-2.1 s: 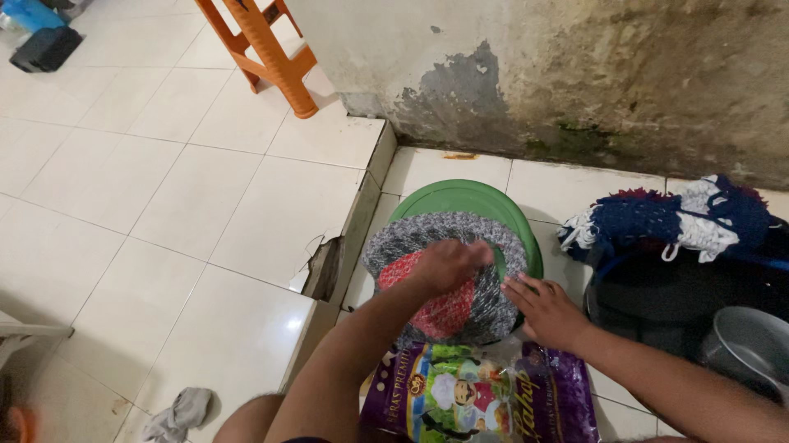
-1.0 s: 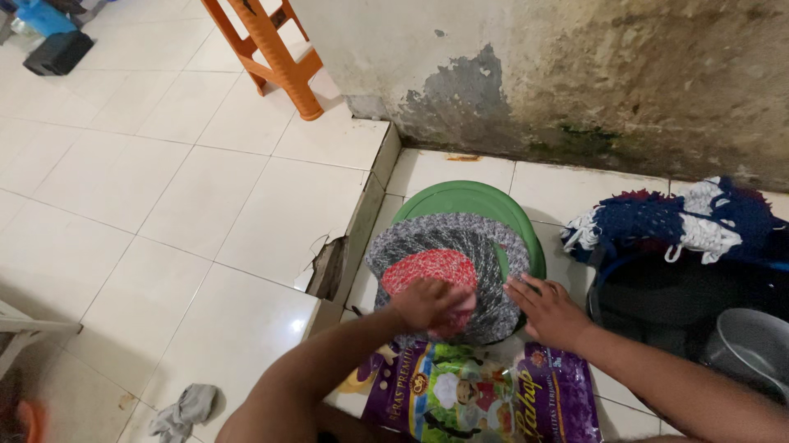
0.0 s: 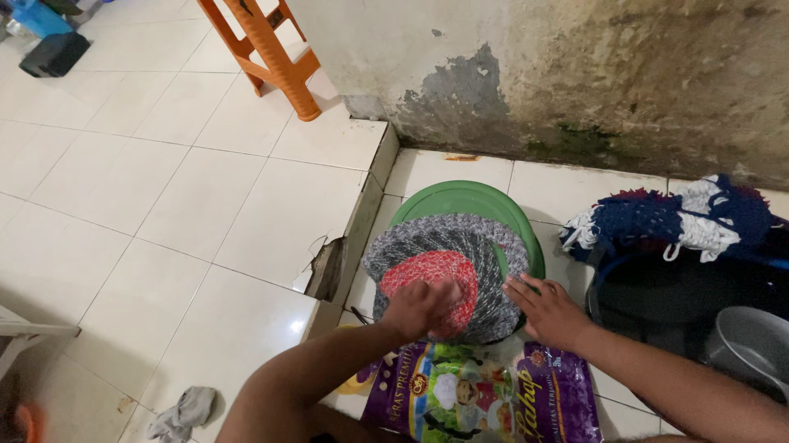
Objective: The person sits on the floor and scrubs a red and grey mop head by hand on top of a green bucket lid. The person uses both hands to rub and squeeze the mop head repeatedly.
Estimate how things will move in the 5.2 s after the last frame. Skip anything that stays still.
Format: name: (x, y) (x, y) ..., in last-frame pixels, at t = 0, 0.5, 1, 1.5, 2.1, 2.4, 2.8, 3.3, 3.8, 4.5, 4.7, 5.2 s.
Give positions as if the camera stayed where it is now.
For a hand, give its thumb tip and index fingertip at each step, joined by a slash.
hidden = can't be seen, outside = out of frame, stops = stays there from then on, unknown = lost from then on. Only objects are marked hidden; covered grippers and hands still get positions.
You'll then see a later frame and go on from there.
pink scrub brush: (446, 302) (432, 293) (441, 279) (467, 291) (488, 235) (443, 278) (434, 286) (420, 277) (406, 265) (424, 274) (493, 248) (506, 254)
red and grey knitted mop head: (443, 279) (444, 284) (447, 289) (449, 287) (421, 270) (425, 272) (427, 276) (427, 276) (431, 280) (441, 284) stops
left hand: (439, 313)/(448, 282) (425, 308)/(434, 278) (434, 292)/(447, 268) (469, 318)/(470, 284) (427, 323)/(435, 303) (432, 328)/(431, 312) (433, 333)/(436, 313) (434, 333)/(438, 311) (436, 337)/(442, 315) (440, 342)/(449, 318) stops
right hand: (531, 323)/(504, 285) (535, 327)/(506, 287) (506, 330)/(493, 292) (473, 314)/(465, 266) (478, 253)/(494, 215) (444, 292)/(442, 266) (437, 296)/(422, 274) (418, 291)/(400, 272) (405, 275)/(409, 262) (426, 289)/(413, 262) (481, 262)/(490, 253) (497, 276)/(495, 247)

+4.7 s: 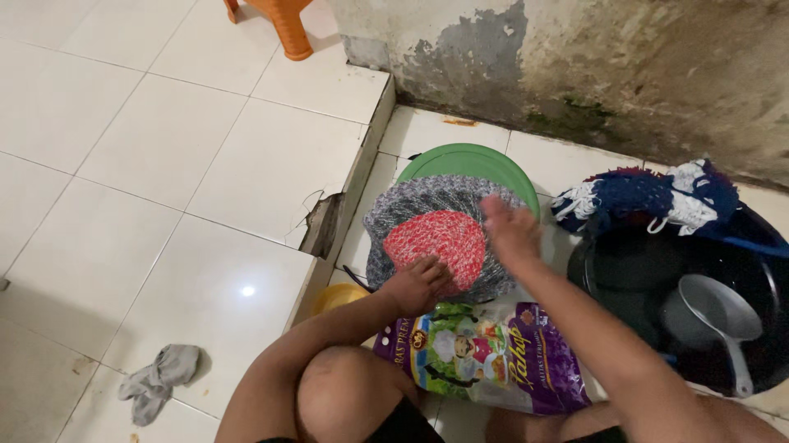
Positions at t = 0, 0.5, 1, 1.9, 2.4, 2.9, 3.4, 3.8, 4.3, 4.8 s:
pink scrub brush: (494, 209) (506, 216) (518, 211) (514, 204) (503, 190) (495, 182) (478, 174) (424, 201) (447, 228) (468, 234)
right hand: (483, 221)/(489, 214) (496, 235)/(495, 209) (502, 224)/(509, 203) (502, 214)/(516, 187) (491, 202)/(503, 175) (484, 197)/(490, 173) (466, 189)/(466, 172) (426, 213)/(414, 197) (443, 244)/(437, 228) (469, 252)/(458, 230)

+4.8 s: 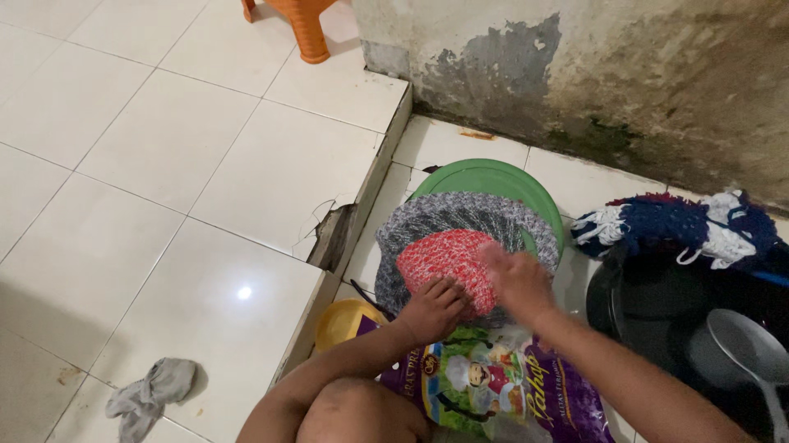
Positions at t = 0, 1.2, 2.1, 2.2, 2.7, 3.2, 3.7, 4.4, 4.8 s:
pink scrub brush: (493, 257) (516, 245) (549, 236) (497, 266) (500, 270) (485, 273) (470, 270) (509, 202) (456, 222)
right hand: (493, 276)/(484, 251) (508, 256)/(521, 246) (539, 250)/(540, 227) (494, 283)/(481, 259) (497, 286)/(492, 260) (486, 289)/(475, 262) (477, 282)/(460, 257) (498, 223)/(493, 200) (464, 237)/(453, 230)

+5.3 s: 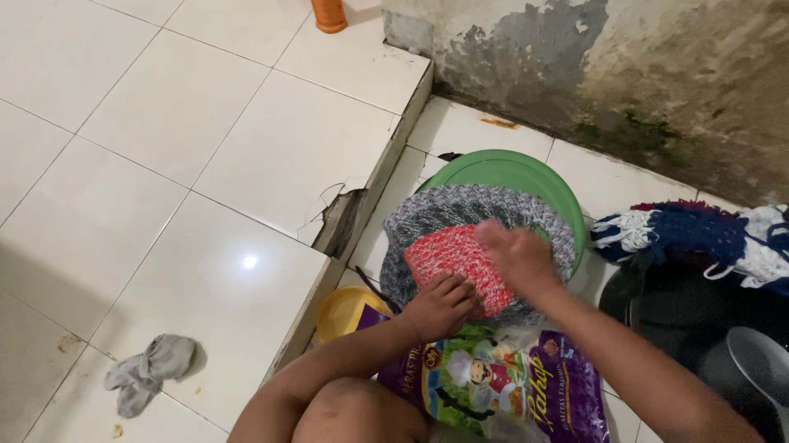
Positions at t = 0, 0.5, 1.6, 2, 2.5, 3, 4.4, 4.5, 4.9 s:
pink scrub brush: (492, 235) (523, 255) (514, 265) (568, 247) (557, 232) (542, 205) (520, 222) (552, 212) (544, 237)
right hand: (492, 252)/(488, 240) (517, 263)/(515, 264) (508, 290)/(504, 257) (544, 262)/(558, 245) (540, 243)/(552, 214) (531, 221)/(538, 195) (515, 238)/(524, 220) (532, 231)/(536, 206) (535, 252)/(544, 230)

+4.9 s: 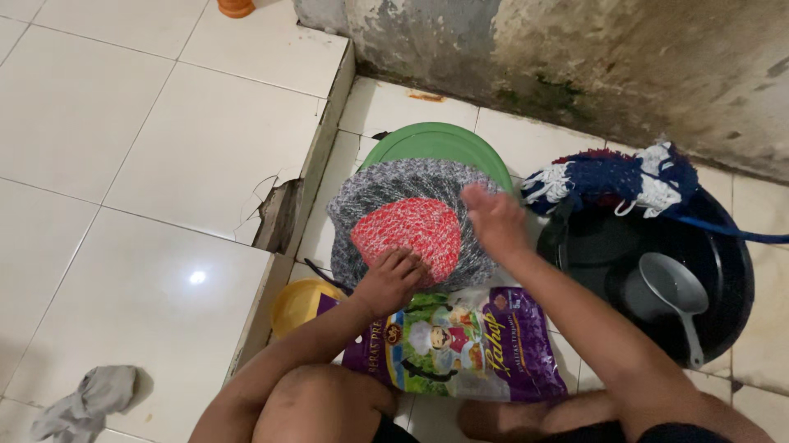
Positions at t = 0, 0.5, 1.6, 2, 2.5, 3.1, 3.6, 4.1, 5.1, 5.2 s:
pink scrub brush: (476, 198) (497, 197) (460, 177) (458, 168) (437, 153) (434, 154) (465, 171) (468, 191) (463, 225) (442, 244)
right hand: (470, 213)/(474, 192) (484, 220)/(480, 194) (451, 199)/(456, 185) (446, 185)/(440, 159) (427, 172)/(423, 152) (427, 170)/(428, 148) (459, 187)/(463, 170) (462, 208)/(461, 187) (459, 240)/(452, 214) (446, 261)/(428, 238)

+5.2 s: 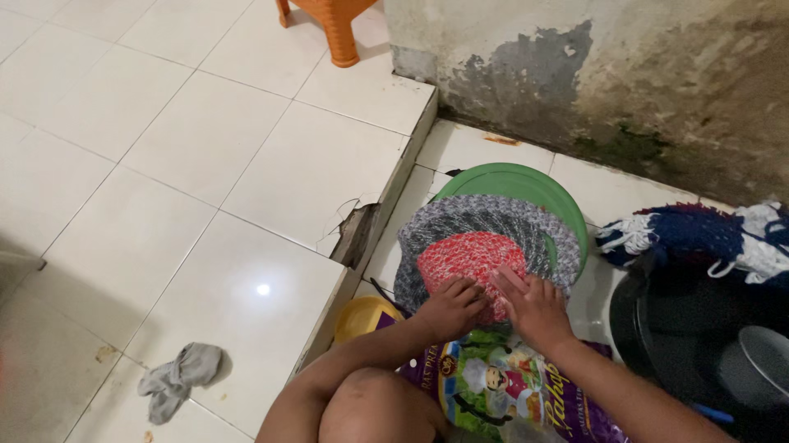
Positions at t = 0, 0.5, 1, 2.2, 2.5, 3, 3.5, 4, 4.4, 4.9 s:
pink scrub brush: (508, 282) (492, 274) (481, 256) (521, 233) (496, 259) (500, 283) (510, 287) (504, 279) (526, 240) (551, 218)
right hand: (510, 300)/(494, 274) (495, 288)/(484, 260) (483, 263)/(484, 244) (518, 250)/(516, 227) (496, 279)/(481, 255) (507, 300)/(488, 278) (515, 300)/(503, 277) (514, 295)/(498, 270) (521, 251)/(526, 240) (539, 234)/(550, 216)

